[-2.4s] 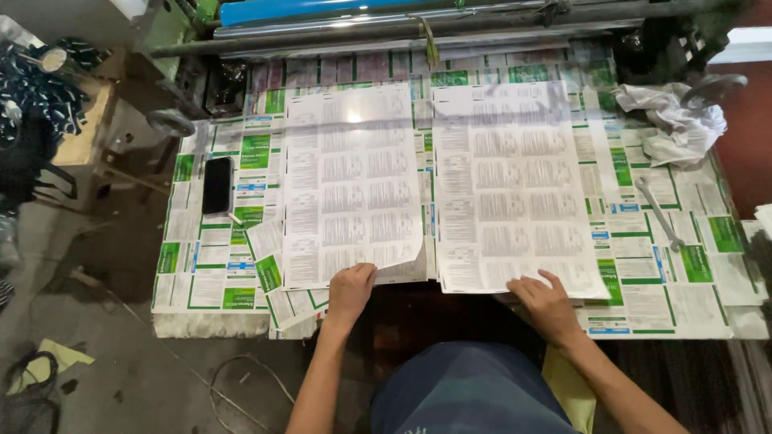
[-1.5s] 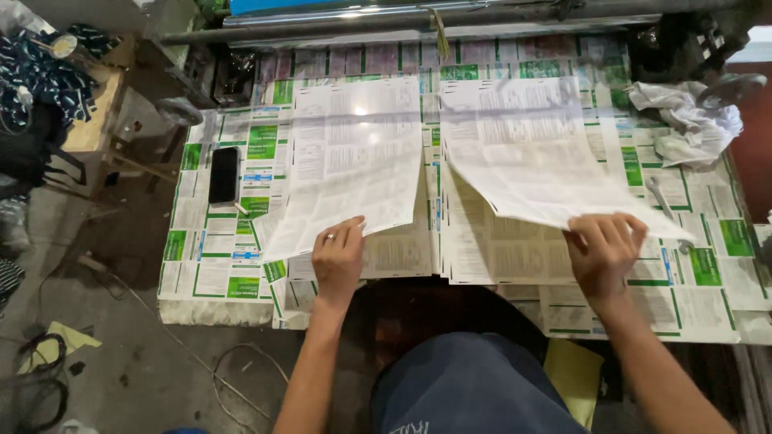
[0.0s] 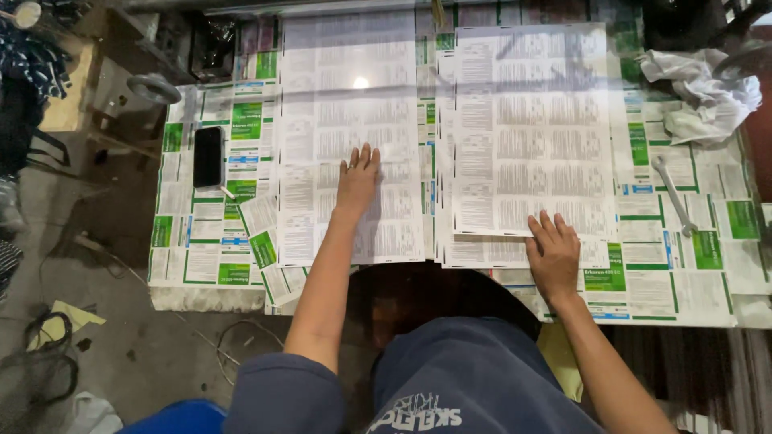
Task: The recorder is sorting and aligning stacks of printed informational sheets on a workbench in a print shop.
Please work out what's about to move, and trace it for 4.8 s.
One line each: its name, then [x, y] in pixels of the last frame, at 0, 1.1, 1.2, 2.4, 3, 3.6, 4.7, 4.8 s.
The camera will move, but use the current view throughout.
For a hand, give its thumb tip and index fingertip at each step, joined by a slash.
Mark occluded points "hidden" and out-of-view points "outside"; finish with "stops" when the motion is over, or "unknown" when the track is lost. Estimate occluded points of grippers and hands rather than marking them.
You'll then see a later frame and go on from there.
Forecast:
white printed sheet: [350, 78] [349, 27] [349, 27] hidden hidden hidden hidden hidden
white printed sheet: [531, 127] [513, 76] [513, 68] [514, 25] hidden hidden hidden hidden
white printed sheet: [350, 211] [350, 211] [350, 211] [347, 158] [333, 157] [342, 120] [338, 46] [338, 46]
white printed sheet: hidden [506, 215] [506, 215] [506, 215] [527, 145] [526, 137] [519, 119] [513, 113]
left hand: [376, 173]/[375, 150] [377, 264]/[376, 234] [377, 264]/[376, 235] [371, 259]/[374, 251] [359, 241]/[358, 228] [363, 219]/[374, 197] [377, 213]/[374, 190] [384, 237]/[378, 210]
right hand: [528, 241]/[531, 219] [512, 192]/[519, 156] [511, 186]/[519, 150] [501, 277]/[501, 242] [539, 226]/[539, 223] [523, 247]/[517, 222] [510, 236]/[517, 203] [502, 231]/[514, 196]

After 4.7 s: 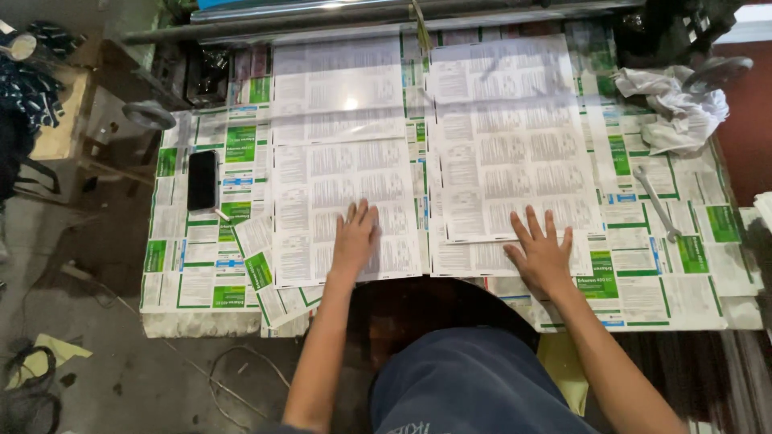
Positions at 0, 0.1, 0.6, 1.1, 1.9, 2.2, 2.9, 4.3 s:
white printed sheet: [510, 135] [504, 129] [501, 103] [502, 77] [504, 67] hidden hidden hidden
white printed sheet: [345, 207] [345, 207] [345, 207] [345, 207] [381, 174] [397, 176] [384, 174] [346, 125]
white printed sheet: hidden hidden [509, 224] [509, 224] [509, 224] [509, 224] [553, 176] [517, 157]
left hand: [376, 229]/[372, 207] [384, 253]/[377, 227] [376, 289]/[376, 257] [374, 286]/[378, 262] [384, 278]/[375, 273] [388, 263]/[385, 255] [369, 265]/[374, 244] [375, 216]/[378, 195]
right hand: [507, 248]/[513, 216] [500, 243]/[509, 209] [487, 209]/[501, 170] [482, 168]/[497, 131] [496, 281]/[504, 242] [494, 289]/[499, 254] [509, 274]/[512, 270] [534, 258]/[527, 239]

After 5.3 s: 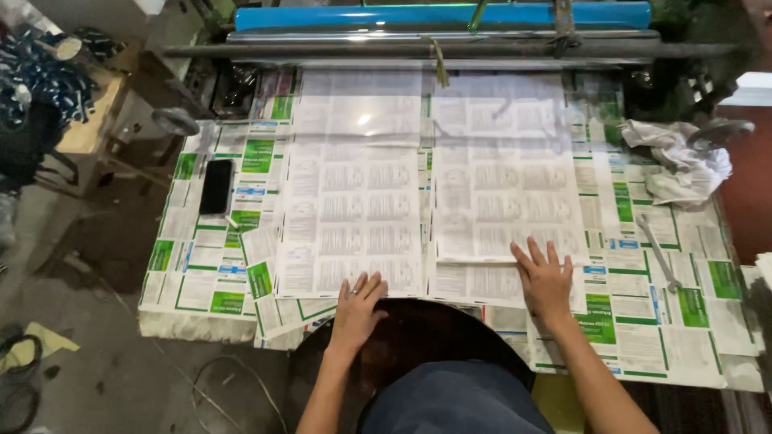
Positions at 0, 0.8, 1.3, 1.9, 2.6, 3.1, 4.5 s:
white printed sheet: [504, 163] [503, 125] [494, 104] [494, 104] hidden hidden hidden
white printed sheet: [352, 217] [352, 201] [340, 199] [316, 215] [325, 207] [369, 167] [362, 97]
white printed sheet: hidden [497, 242] [497, 242] [485, 220] [502, 211] [538, 197] [521, 169]
left hand: [384, 315]/[383, 281] [369, 294]/[368, 292] [368, 292]/[367, 287] [360, 276]/[355, 274] [360, 284]/[367, 273] [374, 263]/[383, 251] [396, 310]/[395, 273]
right hand: [518, 266]/[513, 243] [510, 203]/[507, 184] [475, 319]/[483, 261] [524, 286]/[525, 286] [521, 308]/[512, 289] [525, 299]/[522, 275] [524, 271]/[521, 247]

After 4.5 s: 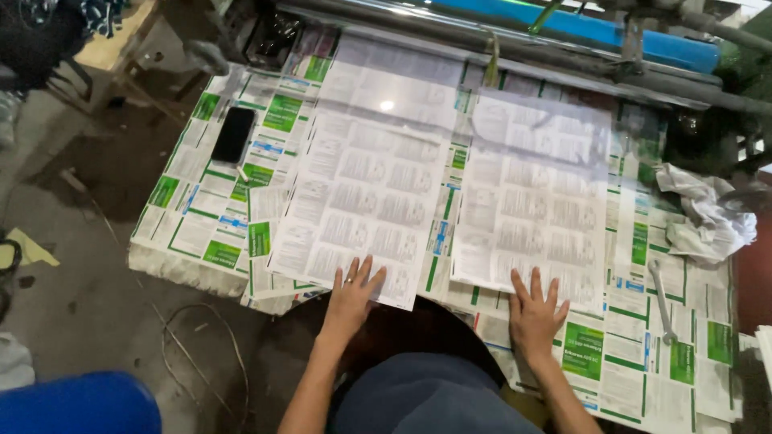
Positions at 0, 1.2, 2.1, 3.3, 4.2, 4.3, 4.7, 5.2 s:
white printed sheet: [534, 195] [529, 144] hidden hidden hidden hidden hidden hidden
white printed sheet: [359, 207] [361, 199] [499, 248] [527, 243] [544, 224] [546, 215] [535, 187] [541, 174]
white printed sheet: hidden hidden [347, 202] [384, 168] [419, 102] [405, 92] stops
left hand: [374, 304]/[383, 267] [376, 310]/[386, 295] [346, 300]/[355, 273] [339, 252]/[355, 237] [377, 234]/[381, 210] [376, 275]/[375, 245] [348, 310]/[355, 283] [352, 300]/[356, 291]
right hand: [512, 297]/[514, 272] [415, 318]/[412, 275] [529, 366]/[525, 333] [546, 352]/[540, 318] [519, 331]/[528, 304] [518, 321]/[530, 294] [507, 293]/[533, 259] [514, 251]/[546, 225]

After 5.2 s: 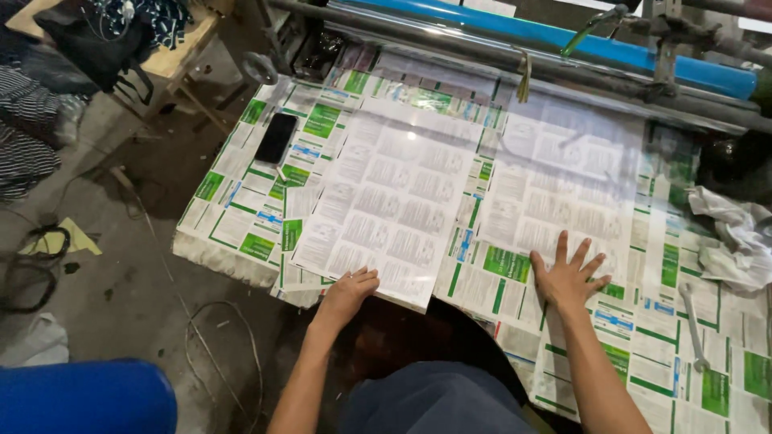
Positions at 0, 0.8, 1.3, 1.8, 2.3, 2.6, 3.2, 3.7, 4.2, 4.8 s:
white printed sheet: [561, 175] [564, 141] [564, 141] hidden hidden hidden hidden hidden hidden hidden
white printed sheet: [388, 199] [401, 218] [529, 264] [566, 266] [556, 259] [558, 253] [556, 239] [556, 205] [553, 177] [549, 145]
white printed sheet: hidden hidden [387, 205] [386, 203] [385, 198] [403, 178] [419, 132] [433, 101] [433, 101] hidden
white printed sheet: hidden hidden hidden hidden hidden [376, 265] [376, 265] [376, 265] [376, 265] [380, 198]
left hand: [370, 292]/[375, 283] [415, 313]/[419, 301] [358, 298]/[366, 285] [350, 290]/[354, 289] [357, 286]/[371, 274] [365, 266]/[387, 251] [383, 210]/[400, 195] [393, 238]/[398, 219] [354, 308]/[363, 273] [367, 293]/[376, 285]
right hand: [532, 255]/[565, 232] [438, 310]/[427, 281] [543, 382]/[542, 369] [551, 383]/[541, 352] [545, 367]/[545, 348] [527, 357]/[532, 329] [532, 350]/[533, 322] [539, 317]/[540, 290] [546, 270]/[545, 245] [423, 315]/[427, 275]

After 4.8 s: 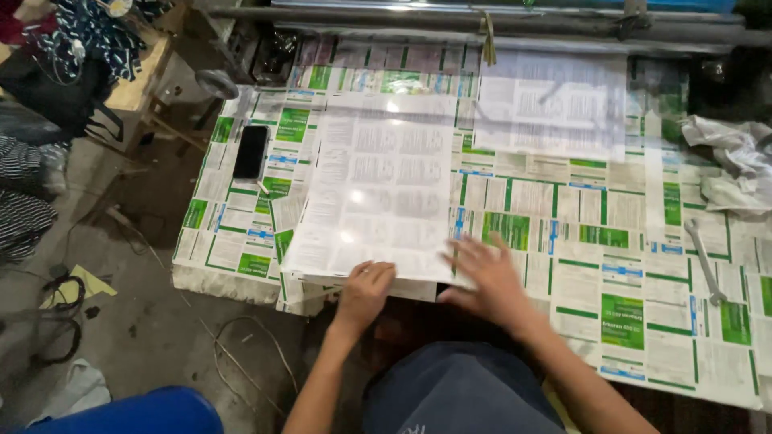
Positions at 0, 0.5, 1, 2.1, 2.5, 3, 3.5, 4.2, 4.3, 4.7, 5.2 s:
white printed sheet: [376, 187] [444, 202] [528, 204] [543, 195] [548, 200] [545, 202] [544, 174] [543, 134] [545, 127] [552, 110] [552, 110]
white printed sheet: hidden [337, 199] [373, 187] [382, 162] [386, 128] [393, 112] [390, 74] [390, 74] [390, 74] hidden hidden
white printed sheet: hidden hidden hidden [373, 265] [373, 265] [373, 265] [373, 265] [373, 265] [364, 218] [362, 229] [376, 235]
left hand: [384, 280]/[391, 270] [383, 307]/[354, 282] [368, 284]/[370, 279] [369, 262]/[384, 237] [366, 222]/[379, 202] [377, 192]/[383, 172] [385, 251]/[386, 231] [358, 304]/[360, 274] [357, 300]/[360, 283] [360, 291]/[357, 285] [387, 290]/[374, 272]
right hand: [444, 291]/[440, 251] [534, 269]/[519, 255] [579, 322]/[571, 295] [570, 309]/[565, 280] [563, 313]/[567, 284] [562, 318]/[566, 288] [557, 286]/[566, 256] [555, 222]/[562, 196] [557, 214]/[564, 188] [519, 227]/[528, 207] [430, 274]/[421, 266]

